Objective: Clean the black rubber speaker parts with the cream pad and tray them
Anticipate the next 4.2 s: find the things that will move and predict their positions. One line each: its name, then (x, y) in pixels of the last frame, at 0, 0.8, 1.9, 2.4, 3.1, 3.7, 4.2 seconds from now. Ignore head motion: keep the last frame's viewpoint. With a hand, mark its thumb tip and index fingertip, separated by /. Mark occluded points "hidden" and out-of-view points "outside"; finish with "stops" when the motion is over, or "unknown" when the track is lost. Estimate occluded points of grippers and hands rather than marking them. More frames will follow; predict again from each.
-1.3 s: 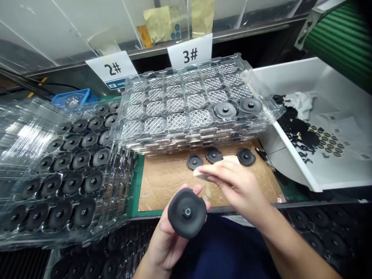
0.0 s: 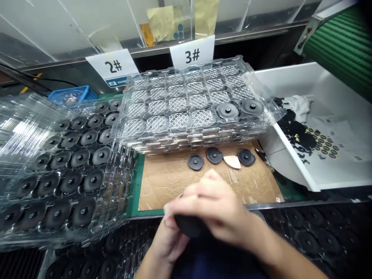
black rubber speaker part: hidden (184, 204) (188, 223) (172, 218) (179, 215) (185, 212) (215, 206)
cream wedge pad: hidden (183, 222) (169, 204) (196, 192) (168, 214) (193, 184) (195, 185)
right hand: (193, 207)/(176, 209) (188, 221)/(174, 217) (189, 208)/(170, 208) (196, 193)/(190, 188) (177, 223)/(159, 215) (196, 184)/(189, 181) (229, 190)/(226, 202)

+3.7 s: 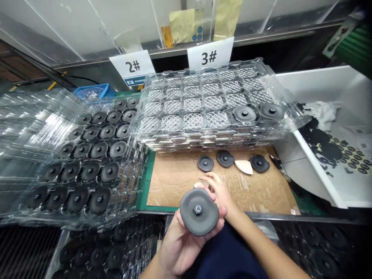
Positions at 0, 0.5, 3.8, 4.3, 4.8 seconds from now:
black rubber speaker part: (198, 211) (226, 209) hidden hidden hidden
black rubber speaker part: hidden hidden hidden outside (220, 225)
left hand: (181, 211)/(200, 193) (230, 230)/(210, 181) unknown
right hand: (205, 185)/(198, 181) (241, 194)/(237, 206) outside outside (213, 248)/(196, 201)

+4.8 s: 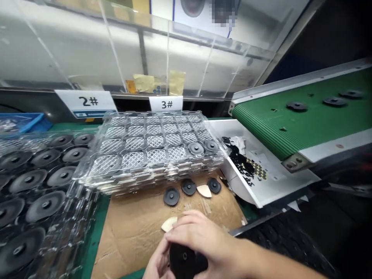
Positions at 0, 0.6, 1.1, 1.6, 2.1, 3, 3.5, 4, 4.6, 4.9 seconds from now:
cream wedge pad: (169, 225) (164, 237) (149, 269) (159, 232) (129, 251) (156, 250) (163, 228) (164, 238) (165, 250) (169, 253)
black rubber speaker part: (186, 259) (122, 256) (140, 247) (151, 249) (147, 261) (150, 235) (167, 239) (160, 232) stops
right hand: outside/(164, 244) (166, 236)/(159, 233) (150, 267)/(130, 269) (170, 241)/(154, 236) (150, 249)/(131, 254) (154, 247)/(139, 252) (176, 232)/(162, 237) (186, 245)/(178, 246) (178, 250)/(164, 243) (181, 247)/(166, 246)

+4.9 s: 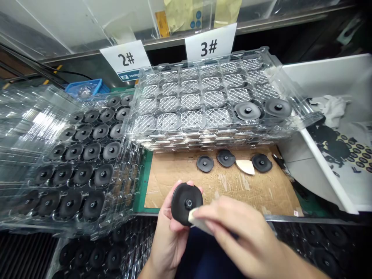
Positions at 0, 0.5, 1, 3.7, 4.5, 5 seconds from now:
cream wedge pad: (199, 220) (213, 196) (176, 195) (166, 216) (192, 182) (208, 191)
black rubber speaker part: (188, 204) (180, 191) (190, 188) (178, 198) (177, 217) (179, 220)
left hand: (179, 218)/(179, 184) (169, 196)/(172, 176) (179, 198)/(183, 180) (167, 215)/(175, 185) (159, 223)/(177, 192) (160, 226)/(178, 194)
right hand: (213, 221)/(197, 215) (216, 196)/(209, 189) (193, 208)/(178, 192) (175, 226)/(157, 218) (203, 188)/(188, 184) (210, 198)/(200, 188)

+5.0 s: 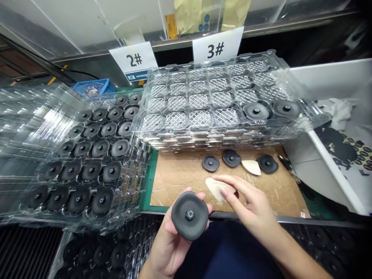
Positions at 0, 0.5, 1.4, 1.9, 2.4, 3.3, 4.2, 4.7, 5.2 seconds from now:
cream wedge pad: (217, 188) (208, 195) (184, 213) (186, 184) (166, 182) (180, 180) stops
black rubber speaker part: (190, 215) (188, 209) (184, 198) (175, 205) (166, 212) (169, 205) (177, 238) outside hidden
right hand: (220, 196)/(209, 185) (198, 218)/(181, 219) (187, 214)/(171, 205) (195, 207)/(180, 194) (165, 189)/(155, 185) (191, 202)/(184, 183) unknown

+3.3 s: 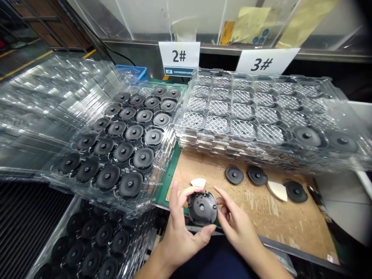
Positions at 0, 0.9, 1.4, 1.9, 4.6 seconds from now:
black rubber speaker part: (202, 208) (204, 244) outside hidden hidden
left hand: (210, 225)/(177, 182) (190, 240)/(192, 237) outside outside (231, 230)/(221, 197)

